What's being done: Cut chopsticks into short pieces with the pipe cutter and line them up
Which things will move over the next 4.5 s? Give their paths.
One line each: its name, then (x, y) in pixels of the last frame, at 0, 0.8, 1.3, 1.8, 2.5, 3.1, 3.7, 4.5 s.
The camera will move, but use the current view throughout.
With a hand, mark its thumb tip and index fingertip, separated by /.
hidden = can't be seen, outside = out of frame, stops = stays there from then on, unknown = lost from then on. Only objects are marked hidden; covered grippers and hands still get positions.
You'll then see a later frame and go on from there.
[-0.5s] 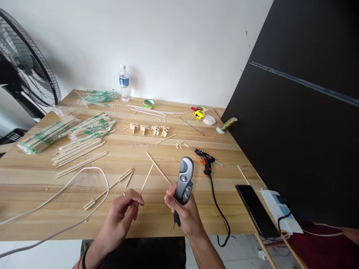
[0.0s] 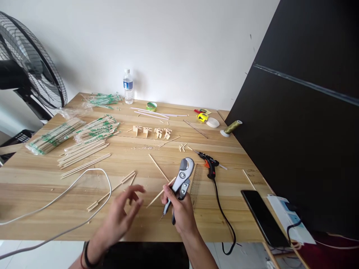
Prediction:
grey and black pipe cutter: (181, 183) (179, 174) (175, 176) (171, 176) (154, 194) (153, 193) (154, 193) (147, 187)
chopstick measuring jig with short sticks glued at the ends: (112, 191) (134, 211) (135, 212) (134, 209) (126, 210) (126, 209) (127, 209) (123, 206)
shortened wooden chopstick: (162, 192) (158, 189) (157, 189) (154, 188) (155, 189) (154, 188) (154, 188) (145, 181)
left hand: (140, 198)/(144, 191) (149, 205)/(147, 202) (147, 204)/(148, 201) (150, 197)/(150, 201) (142, 200)/(146, 201) (140, 200)/(141, 206) (141, 200)/(142, 204) (138, 194)/(138, 194)
right hand: (164, 184)/(165, 189) (161, 179)/(162, 183) (158, 182)/(159, 187) (156, 183)/(157, 191) (163, 200)/(157, 188) (161, 199)/(156, 185) (162, 198)/(156, 184) (155, 196)/(155, 192)

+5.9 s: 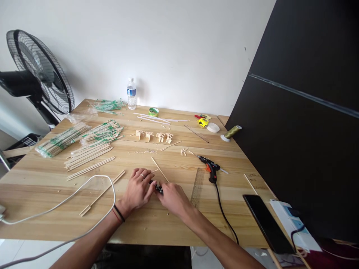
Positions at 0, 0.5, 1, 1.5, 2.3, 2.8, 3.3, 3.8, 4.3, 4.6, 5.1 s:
grey and black pipe cutter: (159, 189) (163, 181) (153, 176) (152, 171) (152, 173) (153, 173) (152, 172) (154, 174) stops
short chopstick piece: hidden (131, 170) (132, 184) (140, 187) stops
short chopstick piece: hidden (135, 184) (134, 184) (141, 187) stops
left hand: (155, 181)/(158, 178) (131, 175)/(136, 177) (132, 193)/(140, 177) (141, 195)/(147, 180) (141, 196)/(148, 183) (140, 195)/(148, 185) (141, 195)/(146, 179) (139, 195)/(147, 179) (141, 189)/(142, 176) (133, 180)/(137, 174) (96, 166)/(97, 168)
right hand: (156, 189)/(160, 188) (165, 188)/(167, 192) (147, 185)/(147, 185) (148, 179)/(146, 179) (146, 179)/(144, 181) (147, 178)/(146, 183) (147, 177)/(146, 182) (148, 179)/(145, 181) (150, 177)/(149, 180) stops

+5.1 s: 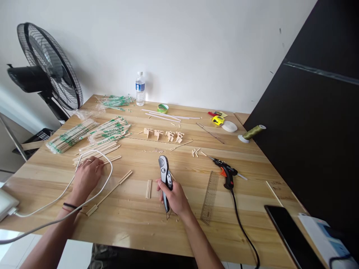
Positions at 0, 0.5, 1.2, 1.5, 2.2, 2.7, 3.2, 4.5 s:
grey and black pipe cutter: (165, 175) (175, 175) (195, 185) (192, 181) (189, 176) (187, 178) (190, 176) (162, 202)
chopstick measuring jig with short sticks glued at the ends: (110, 193) (110, 193) (111, 192) (112, 195) (136, 222) (138, 223) (138, 224) (131, 222)
long wooden chopstick: (100, 165) (107, 166) (173, 193) (172, 185) (168, 188) (168, 188) (169, 188) (175, 189)
left hand: (102, 164)/(103, 166) (109, 168)/(113, 166) (123, 180)/(122, 175) (126, 186)/(126, 187) (150, 212)/(153, 208) (152, 214)/(154, 210) (151, 215)/(154, 211) (146, 212)/(149, 212)
right hand: (157, 179)/(156, 185) (162, 179)/(161, 182) (180, 182)/(181, 187) (179, 177)/(181, 179) (173, 178)/(175, 180) (172, 178)/(175, 179) (173, 178)/(176, 182) (175, 201)/(166, 193)

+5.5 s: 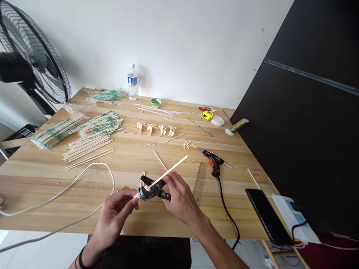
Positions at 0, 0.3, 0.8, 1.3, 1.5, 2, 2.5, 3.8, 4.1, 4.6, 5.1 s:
grey and black pipe cutter: (151, 191) (150, 185) (153, 178) (151, 184) (155, 186) (148, 181) (162, 177) (177, 179) stops
chopstick measuring jig with short sticks glued at the ends: (125, 208) (124, 205) (114, 189) (103, 194) (103, 194) (103, 194) (103, 194) (103, 194) (103, 194) (103, 194) (107, 189)
long wooden chopstick: (164, 176) (160, 172) (154, 167) (152, 166) (150, 165) (137, 157) (144, 164) (165, 190) stops
short chopstick piece: hidden hidden hidden hidden hidden hidden (127, 175) (139, 178) stops
left hand: (136, 198)/(140, 196) (136, 196)/(138, 191) (124, 183)/(124, 180) (150, 183)/(153, 170) (151, 180)/(154, 171) (139, 174)/(144, 171) (139, 187)/(145, 185) (138, 184)/(140, 170) (138, 186)/(147, 172) (139, 187)/(148, 172) (120, 173)/(118, 170)
right hand: (165, 188)/(156, 182) (161, 191)/(158, 186) (162, 185)/(163, 185) (155, 187)/(162, 190) (152, 187)/(159, 189) (150, 185)/(155, 183) (155, 184)/(156, 188) (165, 183)/(166, 190) stops

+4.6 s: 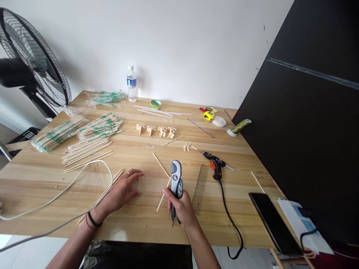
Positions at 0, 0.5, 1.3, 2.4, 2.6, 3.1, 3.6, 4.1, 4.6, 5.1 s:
grey and black pipe cutter: (176, 182) (176, 182) (174, 176) (171, 177) (167, 177) (161, 185) (155, 193) (150, 189) (154, 179) (157, 185)
chopstick measuring jig with short sticks glued at the ends: (101, 197) (104, 193) (135, 216) (135, 218) (135, 216) (133, 213) (128, 214) (125, 211) (115, 191) (101, 190)
long wooden chopstick: (164, 194) (164, 193) (160, 183) (158, 183) (155, 183) (159, 181) (153, 187) (150, 184) (148, 175) (151, 178)
left hand: (137, 190)/(146, 175) (119, 177)/(117, 173) (150, 205)/(153, 198) (151, 203)/(154, 201) (150, 198)/(152, 203) (145, 198)/(148, 201) (138, 203)/(141, 207) (138, 201)/(141, 201) (127, 182)/(126, 183) (147, 187)/(151, 171)
right hand: (163, 187)/(165, 193) (163, 187)/(164, 193) (157, 182)/(159, 185) (154, 184)/(157, 182) (152, 186)/(154, 183) (170, 190)/(163, 180) (166, 188)/(156, 182) (160, 195)/(154, 189) (160, 185)/(161, 186) (162, 191)/(165, 191)

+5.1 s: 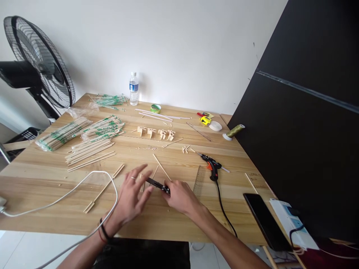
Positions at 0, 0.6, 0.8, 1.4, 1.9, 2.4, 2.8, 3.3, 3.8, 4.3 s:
grey and black pipe cutter: (157, 185) (171, 185) (171, 184) (177, 172) (185, 171) (178, 171) (152, 168) (151, 169) (154, 170) (154, 169)
long wooden chopstick: (151, 178) (162, 171) (162, 168) (167, 178) (173, 184) (170, 186) (149, 185) (146, 183) stops
short chopstick piece: hidden hidden hidden (158, 181) (154, 184) (144, 181) stops
left hand: (149, 186)/(152, 171) (172, 186)/(170, 184) (170, 185)/(170, 182) (163, 200)/(170, 200) (149, 191)/(165, 178) (148, 187)/(153, 173) (137, 187)/(141, 176) (136, 191)/(144, 176) stops
right hand: (162, 190)/(165, 191) (170, 187)/(169, 186) (169, 185)/(171, 186) (167, 179)/(167, 185) (174, 178)/(176, 182) (169, 181)/(172, 178) (151, 182)/(151, 182) (149, 180)/(148, 177) stops

